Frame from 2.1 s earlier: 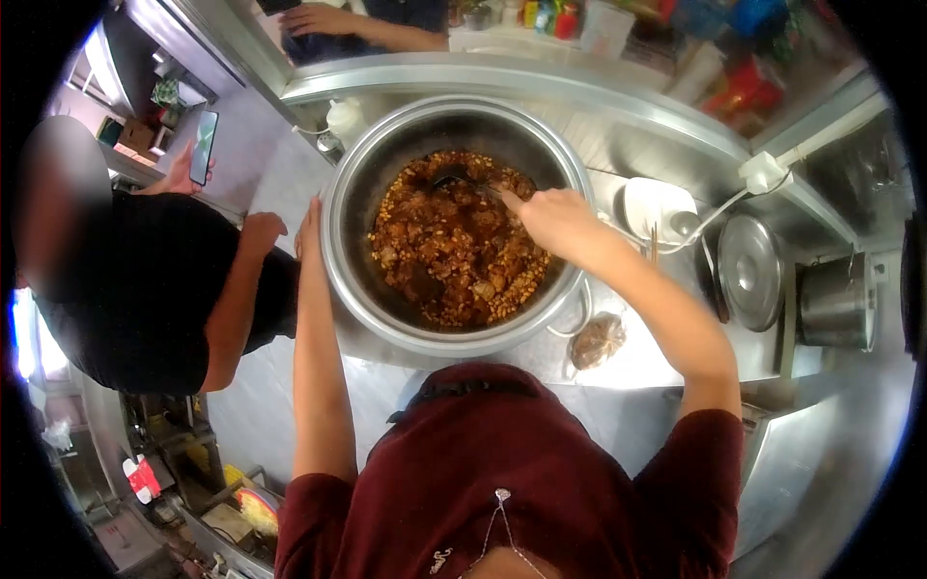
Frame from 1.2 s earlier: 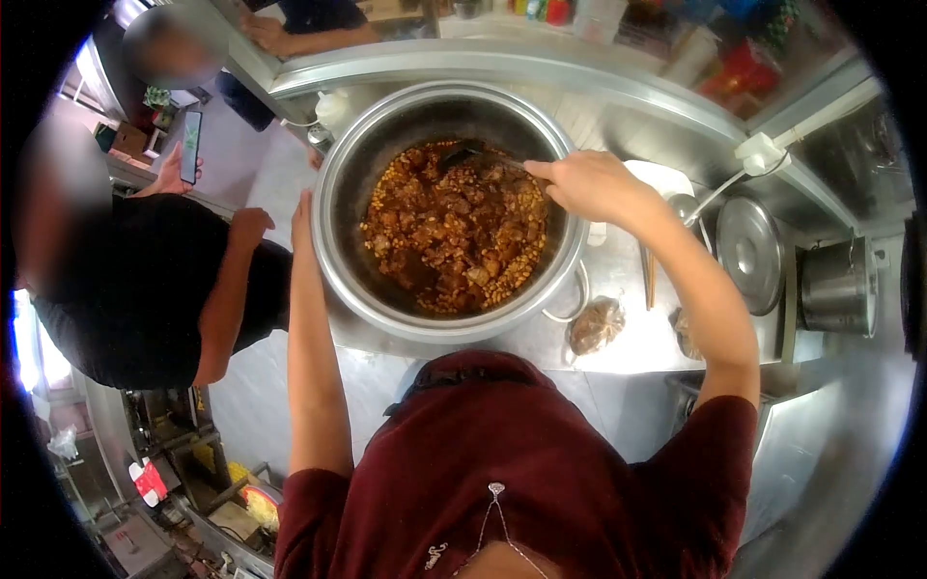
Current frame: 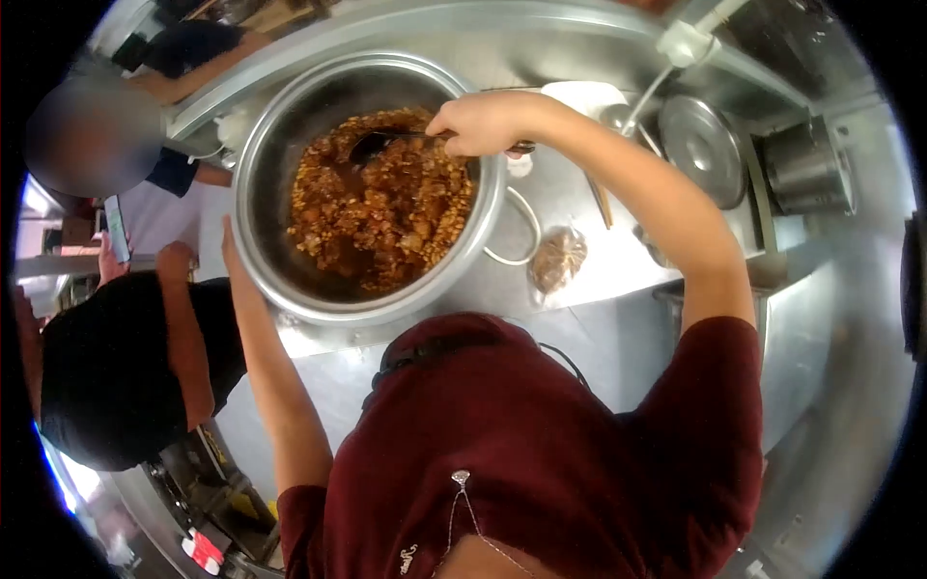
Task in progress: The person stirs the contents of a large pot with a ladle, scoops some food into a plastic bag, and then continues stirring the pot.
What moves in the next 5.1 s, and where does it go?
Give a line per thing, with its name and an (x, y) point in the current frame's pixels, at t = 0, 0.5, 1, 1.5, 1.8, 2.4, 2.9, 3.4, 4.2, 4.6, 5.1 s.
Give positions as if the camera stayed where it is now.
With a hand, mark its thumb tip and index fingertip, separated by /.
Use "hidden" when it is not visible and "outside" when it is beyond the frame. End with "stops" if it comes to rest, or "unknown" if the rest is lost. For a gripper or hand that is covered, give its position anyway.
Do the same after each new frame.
metal ladle with dark handle: (420, 136) (466, 175) (421, 206) (382, 187) (380, 167) (407, 225) (458, 202) (445, 185) (433, 213) stops
right hand: (455, 150)/(441, 134) (532, 241)/(514, 208) (491, 208)/(489, 202) (438, 192)/(431, 186) (454, 173)/(453, 169) (482, 210)/(493, 212) (521, 195)/(529, 183) (514, 173)/(523, 178) (486, 211)/(487, 197) (491, 222)/(484, 197) (497, 222)/(486, 195)

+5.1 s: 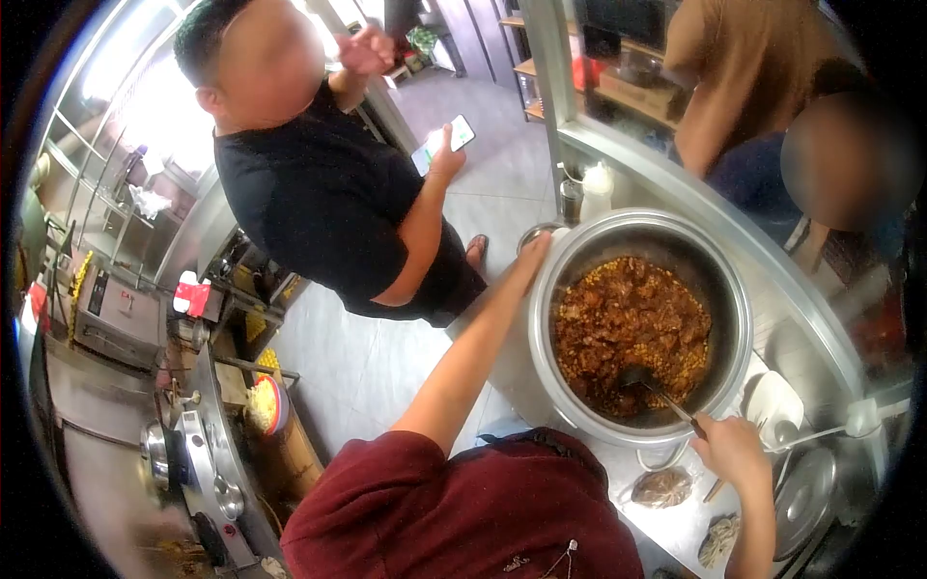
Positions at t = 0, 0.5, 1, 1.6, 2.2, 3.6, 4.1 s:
metal ladle with dark handle: (672, 404) (670, 407) (677, 412) (701, 385) (693, 381) (687, 365) (677, 358)
right hand: (696, 445)/(704, 424) (695, 448)/(704, 424) (712, 454)/(717, 427) (723, 432)/(725, 407) (719, 429)/(719, 403) (704, 406)/(709, 384) (699, 399)/(701, 378)

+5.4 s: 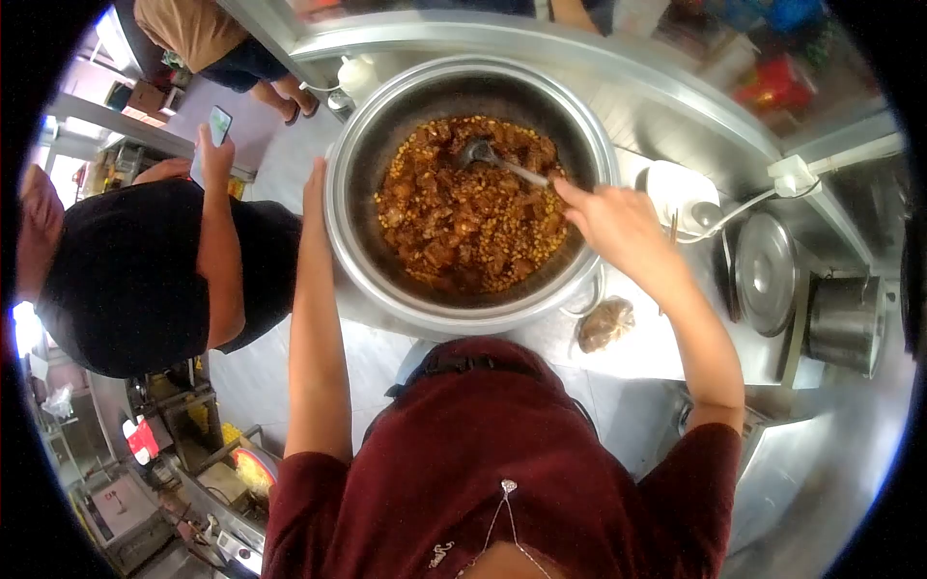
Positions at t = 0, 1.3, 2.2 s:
metal ladle with dark handle: (521, 172) (478, 200) (535, 203)
right hand: (576, 214)/(566, 184) (526, 230)/(511, 203) (616, 252)/(594, 213)

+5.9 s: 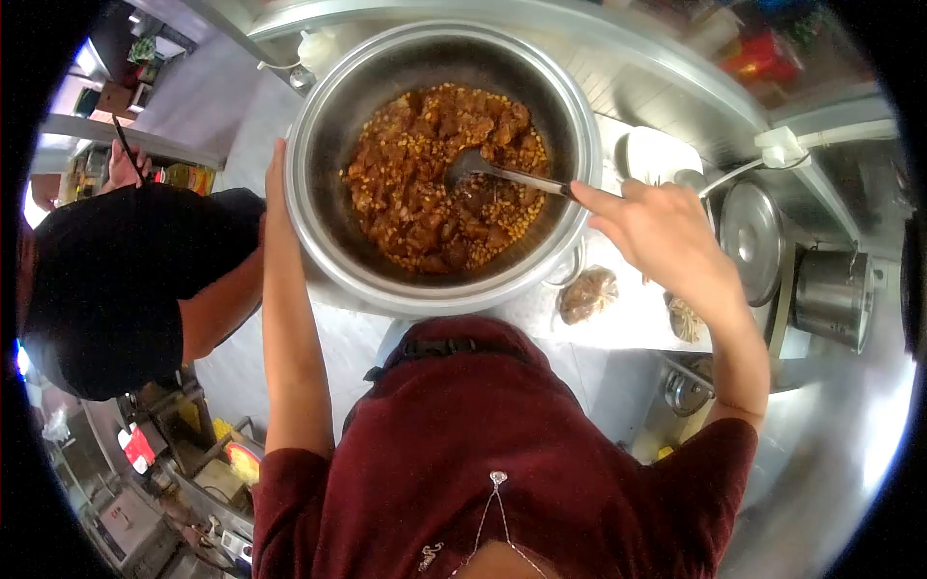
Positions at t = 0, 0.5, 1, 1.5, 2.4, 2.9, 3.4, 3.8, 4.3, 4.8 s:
metal ladle with dark handle: (527, 179) (539, 202) (566, 176) (552, 146) (543, 197) (541, 213) (518, 215) (514, 202) (540, 199) (513, 136)
right hand: (604, 222)/(585, 195) (611, 223)/(595, 204) (632, 233)/(624, 207) (617, 187)/(609, 165) (622, 242)/(603, 210) (628, 248)/(596, 217) (608, 251)/(581, 218) (604, 235)/(570, 201) (615, 237)/(598, 202) (577, 188)/(568, 157)

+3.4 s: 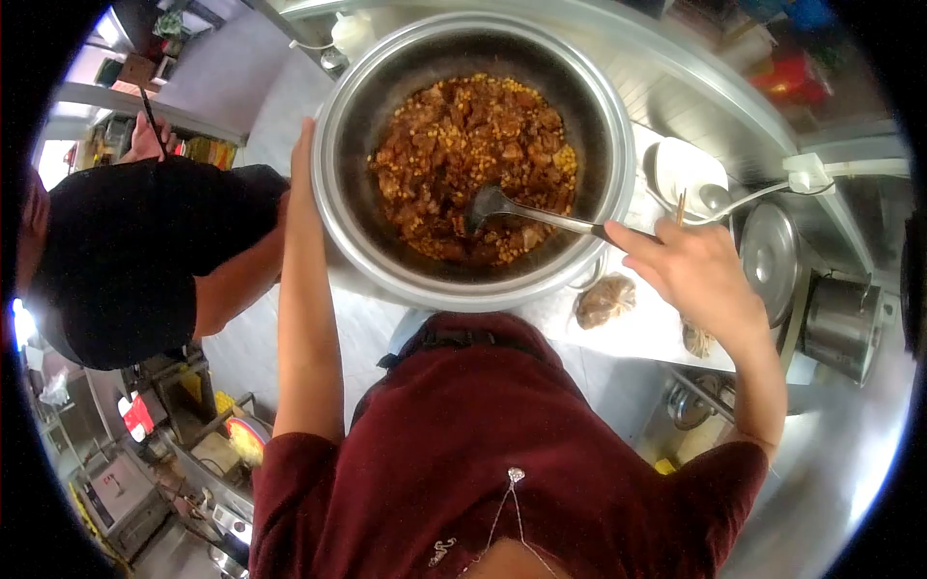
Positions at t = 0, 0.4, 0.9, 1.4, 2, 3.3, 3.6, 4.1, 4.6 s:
metal ladle with dark handle: (552, 219) (549, 205) (576, 204) (553, 138) (556, 154) (576, 152) (571, 149) (548, 164) (600, 200)
right hand: (638, 263)/(615, 228) (635, 247)/(604, 209) (646, 250)/(632, 213) (613, 197)/(606, 164) (613, 206)/(608, 175) (639, 204)/(629, 172) (632, 199)/(614, 163) (619, 219)/(597, 175) (672, 248)/(657, 222)

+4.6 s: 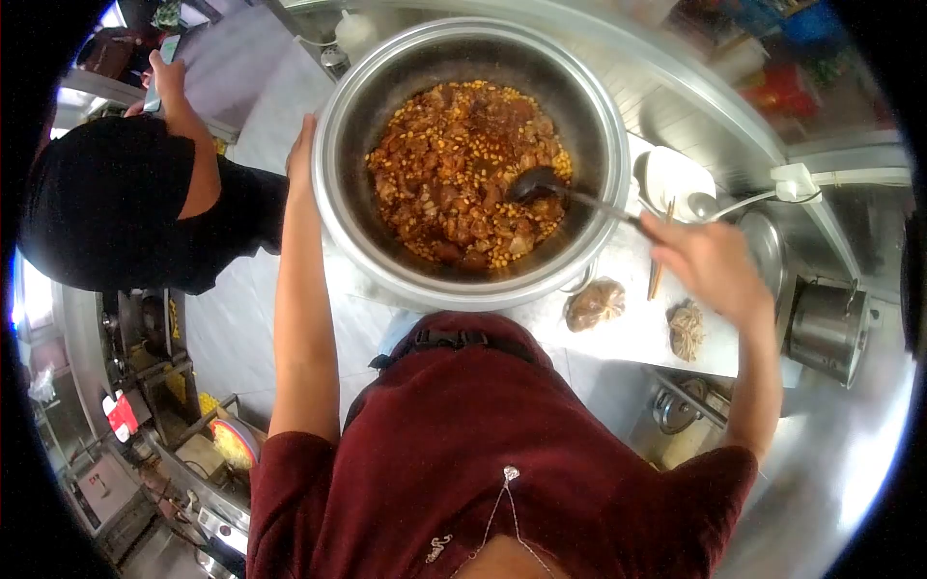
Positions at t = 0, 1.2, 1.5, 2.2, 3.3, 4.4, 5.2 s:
metal ladle with dark handle: (597, 204) (561, 221) (554, 203) (547, 167) (574, 232) (498, 106) (590, 132)
right hand: (666, 250)/(651, 226) (626, 275)/(621, 238) (615, 249)/(605, 211) (608, 220)/(598, 180) (651, 275)/(620, 236) (562, 150)/(549, 118) (653, 181)/(644, 152)

